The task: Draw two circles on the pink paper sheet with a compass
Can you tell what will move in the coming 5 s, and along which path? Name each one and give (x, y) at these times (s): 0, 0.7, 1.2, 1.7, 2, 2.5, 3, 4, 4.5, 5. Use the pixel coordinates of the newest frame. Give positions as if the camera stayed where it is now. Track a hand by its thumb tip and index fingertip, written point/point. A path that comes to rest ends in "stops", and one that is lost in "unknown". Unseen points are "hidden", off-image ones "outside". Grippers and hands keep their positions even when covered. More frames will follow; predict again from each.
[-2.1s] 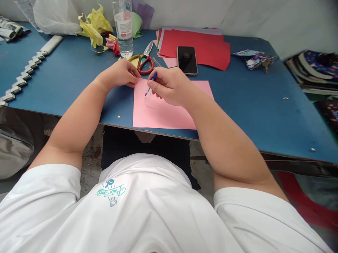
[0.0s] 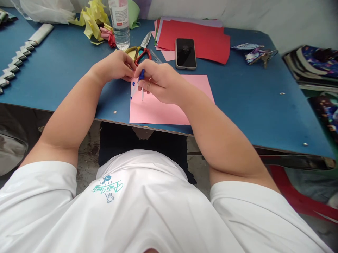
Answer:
right hand: (129, 87)/(138, 84) (131, 79)/(140, 84) (143, 78)/(148, 82) (138, 81)/(144, 80) (140, 79)/(148, 79) (141, 76)/(147, 81) (142, 73)/(150, 79) (145, 73)/(152, 79) (142, 75)/(146, 81) (137, 80)/(139, 86)

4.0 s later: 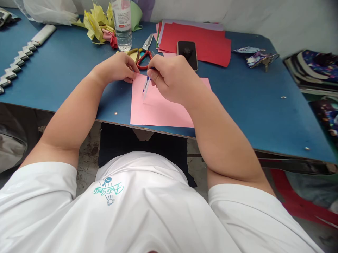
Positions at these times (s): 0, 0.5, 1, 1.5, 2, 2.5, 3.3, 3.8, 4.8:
blue and white drawing compass: (147, 84) (146, 84) (140, 86) stops
right hand: (147, 75)/(154, 81) (144, 77)/(148, 83) (139, 82)/(140, 88) (140, 82)/(142, 83) (135, 83)/(139, 86) (137, 83)/(139, 86) (138, 83)/(145, 82) (137, 82)/(145, 81) (133, 85)/(138, 84)

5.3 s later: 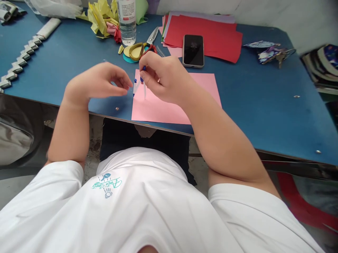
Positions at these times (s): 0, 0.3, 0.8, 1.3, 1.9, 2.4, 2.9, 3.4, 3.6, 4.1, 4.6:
blue and white drawing compass: (141, 82) (141, 82) (143, 81) (142, 79) (141, 78) (141, 79) (140, 81) (139, 82) (140, 81) (147, 79) (147, 80)
left hand: (126, 92)/(132, 91) (133, 100)/(132, 97) (135, 97)/(136, 96) (137, 96)/(136, 96) (138, 97)/(135, 94) (137, 96)/(136, 95) (136, 97)/(134, 97) (135, 97)/(134, 99) (136, 96)/(136, 98) (135, 100)/(140, 88) (135, 101)/(138, 94)
right hand: (136, 81)/(138, 78) (129, 78)/(140, 80) (136, 78)/(146, 75) (145, 98)/(153, 96) (145, 99)/(154, 97) (150, 97)/(155, 96) (134, 75)/(130, 69) (132, 77)/(135, 77) (142, 67)/(139, 75) (146, 66)/(149, 76) (144, 65)/(147, 76)

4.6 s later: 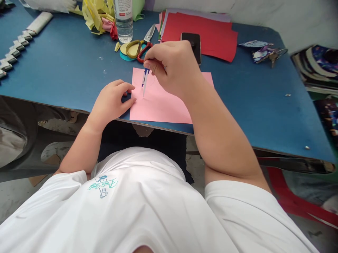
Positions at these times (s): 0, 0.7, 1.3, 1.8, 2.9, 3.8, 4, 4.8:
blue and white drawing compass: (145, 79) (141, 81) (140, 81) (140, 78) (144, 95) (136, 88) (139, 94) (152, 77)
left hand: (132, 100)/(135, 93) (132, 95)/(136, 86) (131, 99)/(135, 95) (133, 103)/(134, 81) (133, 109)/(137, 97) (136, 114)/(137, 95) (133, 115)/(137, 100) (131, 117)/(137, 97)
right hand: (142, 63)/(145, 75) (142, 72)/(143, 79) (146, 70)/(142, 81) (145, 62)/(145, 71) (136, 84)/(154, 87) (130, 79)/(147, 88) (144, 84)/(161, 88) (156, 66)/(155, 67)

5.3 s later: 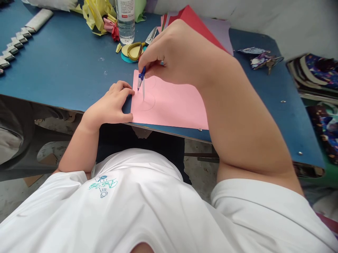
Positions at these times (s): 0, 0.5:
blue and white drawing compass: (142, 80) (181, 71)
right hand: (150, 71)/(139, 79) (197, 62)/(193, 59)

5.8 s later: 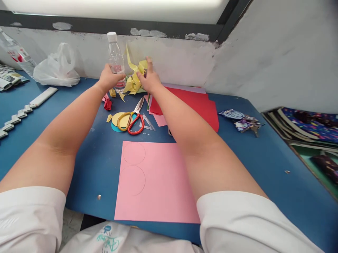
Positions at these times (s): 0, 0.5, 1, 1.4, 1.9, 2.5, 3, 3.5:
blue and white drawing compass: hidden (216, 165) (214, 164) (214, 163) (209, 151) hidden hidden hidden
pink paper sheet: (160, 179) (160, 179) (160, 179) (160, 179) (160, 179) (163, 172) (153, 128) (163, 140)
clear plastic water bottle: (116, 62) (120, 70) stops
left hand: (125, 78)/(114, 73) (128, 115)/(124, 107) (123, 127)/(120, 128) (126, 133)/(124, 132) (130, 152)/(126, 147) (133, 150)/(133, 141) (113, 123)/(101, 115) (123, 137)/(115, 117)
right hand: (136, 73)/(146, 57) (187, 128)/(188, 128) (214, 175)/(213, 171) (213, 172)/(218, 175) (178, 154)/(177, 160) (189, 151)/(187, 149) (189, 152)/(191, 146) (194, 150)/(195, 143)

